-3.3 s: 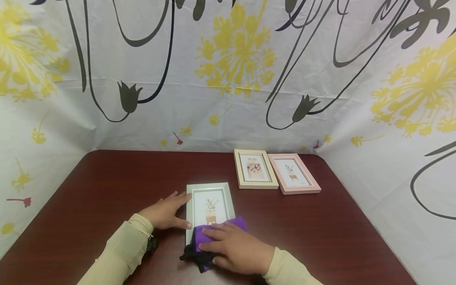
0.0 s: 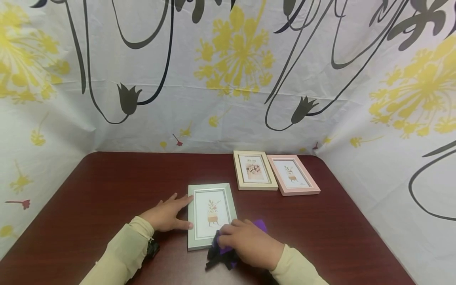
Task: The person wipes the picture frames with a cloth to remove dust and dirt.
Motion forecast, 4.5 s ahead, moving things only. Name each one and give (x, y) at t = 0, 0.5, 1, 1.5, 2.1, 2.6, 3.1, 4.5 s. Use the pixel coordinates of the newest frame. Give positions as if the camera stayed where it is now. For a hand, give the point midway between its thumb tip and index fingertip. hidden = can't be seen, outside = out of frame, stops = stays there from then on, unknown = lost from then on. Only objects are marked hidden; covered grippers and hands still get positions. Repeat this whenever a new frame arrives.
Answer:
purple cloth with black trim: (235, 244) (215, 250) (233, 245) (234, 216) (222, 194) (224, 202) (218, 200) (209, 199)
right hand: (231, 248) (211, 261) (226, 252) (237, 216) (228, 191) (227, 200) (221, 201) (215, 201)

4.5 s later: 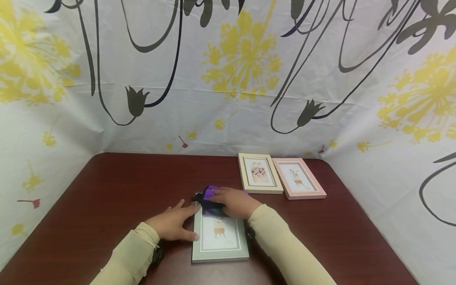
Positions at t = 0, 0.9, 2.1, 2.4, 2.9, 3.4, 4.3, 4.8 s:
purple cloth with black trim: (214, 201) (224, 201) (228, 201) (214, 201) (222, 202) (249, 200) (285, 214) (285, 214)
right hand: (220, 203) (229, 204) (231, 202) (218, 205) (227, 205) (252, 198) (284, 211) (284, 212)

